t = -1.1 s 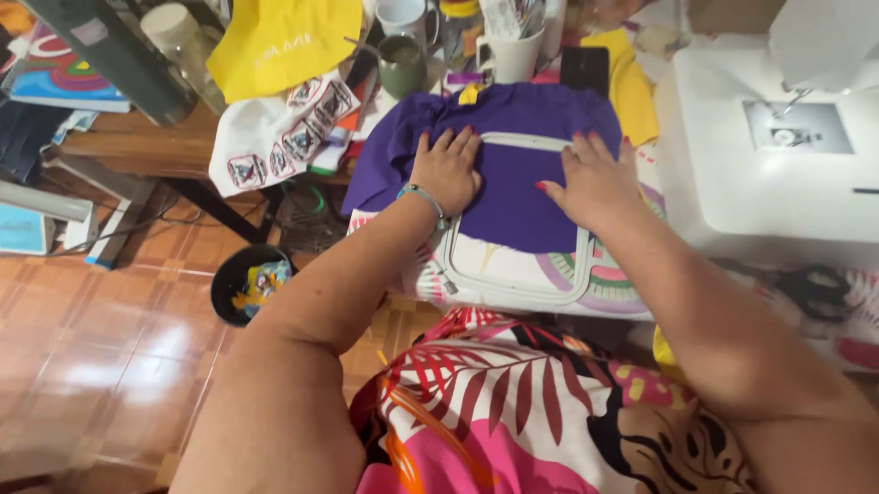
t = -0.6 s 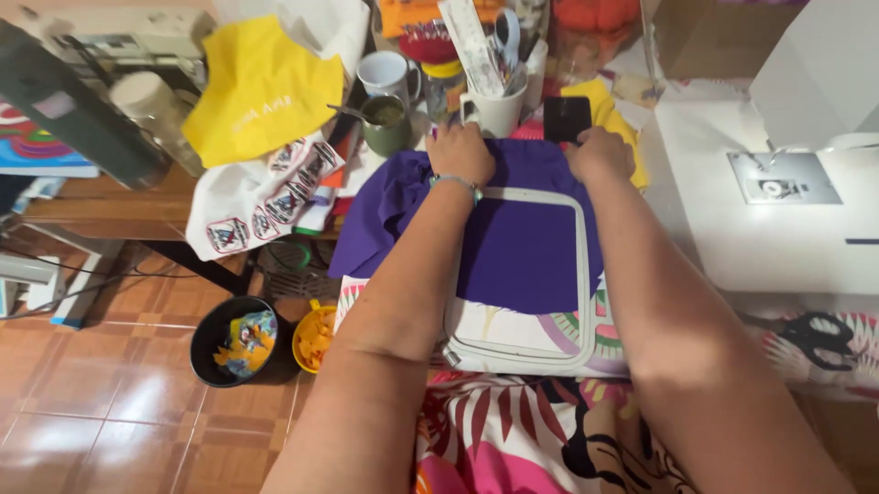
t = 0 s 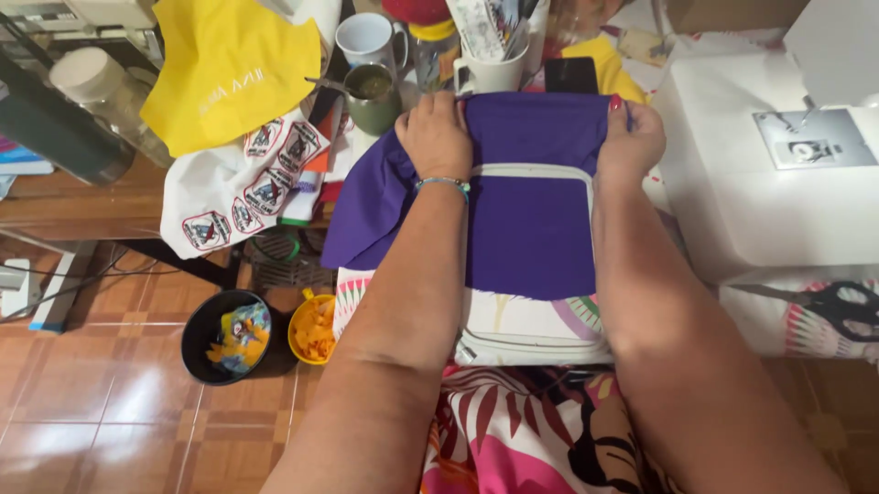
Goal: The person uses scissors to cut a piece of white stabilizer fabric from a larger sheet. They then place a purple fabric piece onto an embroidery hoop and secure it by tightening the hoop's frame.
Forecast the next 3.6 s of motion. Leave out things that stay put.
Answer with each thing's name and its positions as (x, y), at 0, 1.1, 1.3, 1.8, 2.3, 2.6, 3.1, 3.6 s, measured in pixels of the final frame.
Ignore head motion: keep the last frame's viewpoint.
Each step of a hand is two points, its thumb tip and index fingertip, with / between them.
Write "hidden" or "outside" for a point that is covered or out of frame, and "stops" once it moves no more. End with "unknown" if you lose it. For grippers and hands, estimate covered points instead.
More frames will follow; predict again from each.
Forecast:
purple fabric piece: (515, 203) (523, 209) (523, 209) (499, 202) (499, 199) (504, 196) (497, 219) (506, 215)
white embroidery hoop: (530, 263) (530, 263) (530, 263) (525, 253) (523, 245) (524, 253) (529, 279) (540, 279)
left hand: (459, 103)/(454, 102) (463, 98)/(447, 106) (461, 99)/(449, 105) (510, 195)/(510, 166) (513, 213)/(486, 163) (512, 221)/(471, 169) (511, 242)/(467, 191) (456, 165)/(444, 129)
right hand: (618, 98)/(618, 103) (632, 90)/(630, 99) (627, 90)/(627, 100) (529, 212)/(544, 171) (528, 227)/(543, 177) (532, 237)/(558, 190) (694, 273)/(682, 261) (572, 226)/(558, 208)

